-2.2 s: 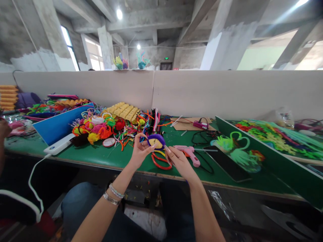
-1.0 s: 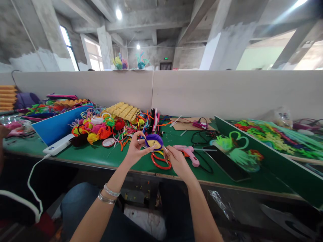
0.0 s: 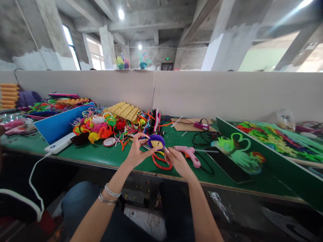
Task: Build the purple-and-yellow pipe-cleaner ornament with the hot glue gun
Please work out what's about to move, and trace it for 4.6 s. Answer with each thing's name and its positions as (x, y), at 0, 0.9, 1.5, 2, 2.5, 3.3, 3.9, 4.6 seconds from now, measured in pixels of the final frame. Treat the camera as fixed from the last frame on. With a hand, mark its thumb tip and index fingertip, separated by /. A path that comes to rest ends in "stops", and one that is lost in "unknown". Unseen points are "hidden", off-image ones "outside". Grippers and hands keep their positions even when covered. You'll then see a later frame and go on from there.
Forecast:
left hand: (157, 151)/(145, 137) (157, 152)/(155, 140) (155, 149)/(157, 143) (154, 148)/(159, 141) (158, 148)/(160, 139) (161, 157)/(160, 141) (159, 155)/(164, 145) (161, 154)/(160, 140)
right hand: (165, 149)/(167, 160) (167, 151)/(167, 159) (167, 153)/(165, 158) (167, 153)/(168, 161) (168, 152)/(171, 161) (166, 151)/(166, 150) (162, 151)/(163, 154) (172, 146)/(170, 149)

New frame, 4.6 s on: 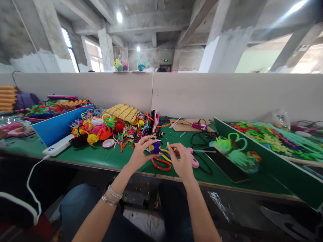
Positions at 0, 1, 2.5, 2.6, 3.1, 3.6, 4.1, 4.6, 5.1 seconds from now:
pink hot glue gun: (189, 153) (189, 153) (186, 152) (186, 152) (188, 149) (184, 140) (179, 138) (177, 139) (177, 139)
left hand: (159, 155)/(158, 141) (158, 154)/(156, 141) (154, 147)/(151, 135) (154, 146)/(150, 135) (153, 146)/(150, 135) (154, 147)/(150, 134) (155, 149)/(152, 135) stops
right hand: (169, 147)/(168, 150) (164, 151)/(163, 156) (182, 154)/(193, 154) (182, 155)/(192, 154) (185, 152)/(192, 153) (179, 148)/(188, 143) (176, 149)/(183, 141) stops

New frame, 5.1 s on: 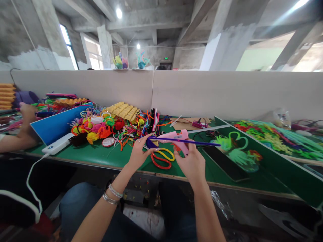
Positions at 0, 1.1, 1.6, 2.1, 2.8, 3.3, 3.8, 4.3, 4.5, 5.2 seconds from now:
purple-and-yellow pipe-cleaner ornament: (152, 143) (151, 142) (150, 141) stops
pink hot glue gun: (178, 138) (177, 138) (178, 138) (178, 139) (179, 139) (180, 138) (181, 138) (182, 138) (181, 138) (188, 144)
left hand: (156, 149)/(152, 134) (154, 147)/(150, 133) (153, 146)/(149, 133) (153, 145)/(148, 132) (152, 144)/(147, 132) (151, 144)/(145, 132) (148, 143)/(144, 131) (147, 142)/(141, 130) (147, 142)/(142, 130) (150, 144)/(146, 131)
right hand: (176, 148)/(182, 141) (178, 148)/(183, 143) (179, 149)/(184, 142) (179, 149)/(184, 143) (179, 148)/(183, 142) (179, 148)/(184, 143) (180, 148)/(184, 143) (181, 148)/(185, 142) (182, 148)/(185, 142) (183, 149)/(191, 147)

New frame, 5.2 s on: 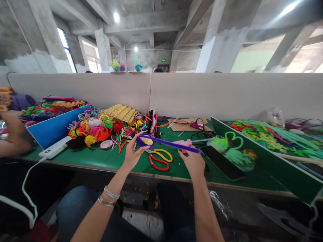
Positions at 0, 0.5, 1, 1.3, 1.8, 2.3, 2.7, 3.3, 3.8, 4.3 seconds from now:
purple-and-yellow pipe-cleaner ornament: (145, 141) (146, 142) (146, 144) (149, 147) (150, 148) stops
left hand: (147, 145)/(143, 133) (148, 147)/(144, 133) (150, 150)/(148, 137) (152, 153)/(150, 139) (153, 156)/(151, 139) (153, 156)/(151, 139) (154, 157)/(152, 141) (154, 157)/(151, 140) (155, 153)/(152, 140) (153, 149)/(153, 140)
right hand: (180, 150)/(188, 148) (194, 144)/(196, 142) (160, 150)/(160, 140) (156, 151)/(156, 149) (158, 152)/(157, 156) (157, 153)/(158, 159) (156, 154)/(158, 160) (158, 154)/(162, 162) (159, 155)/(162, 163) (159, 156)/(161, 163)

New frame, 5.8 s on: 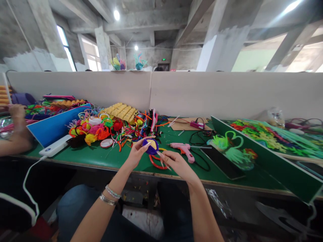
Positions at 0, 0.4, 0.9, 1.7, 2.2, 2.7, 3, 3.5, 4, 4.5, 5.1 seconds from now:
left hand: (149, 145)/(153, 138) (146, 150)/(152, 138) (148, 153)/(147, 140) (149, 152)/(148, 142) (149, 155)/(147, 142) (150, 156)/(148, 143) (150, 155)/(148, 143) (150, 155)/(148, 143) (151, 155)/(148, 143) (151, 154)/(148, 142) (143, 159)/(147, 142)
right hand: (159, 154)/(163, 164) (159, 156)/(165, 166) (159, 154)/(159, 158) (161, 155)/(155, 147) (160, 157)/(154, 148) (160, 157)/(154, 148) (160, 156)/(154, 148) (160, 156)/(154, 148) (160, 156)/(154, 148) (161, 156)/(153, 148) (159, 161)/(161, 155)

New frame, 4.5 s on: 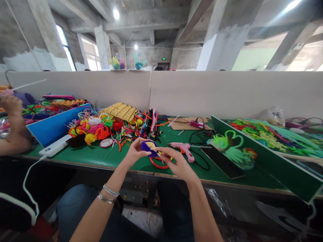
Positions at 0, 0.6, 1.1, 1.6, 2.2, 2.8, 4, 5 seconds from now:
purple-and-yellow pipe-cleaner ornament: (149, 148) (147, 150) (150, 146) (150, 148) (154, 156) (157, 155) (153, 146) (152, 146)
pink hot glue gun: (184, 148) (184, 148) (184, 148) (184, 148) (184, 148) (184, 148) (184, 148) (183, 136)
left hand: (151, 154)/(148, 142) (142, 158)/(147, 141) (144, 146)/(147, 139) (148, 155)/(152, 139) (157, 166)/(159, 151) (158, 160)/(161, 149) (157, 153)/(156, 144) (157, 152)/(152, 140)
right hand: (161, 156)/(153, 148) (158, 160)/(160, 155) (159, 155)/(159, 160) (160, 155)/(161, 160) (158, 158)/(160, 164) (160, 153)/(166, 164) (180, 150)/(189, 149) (177, 144)/(186, 139)

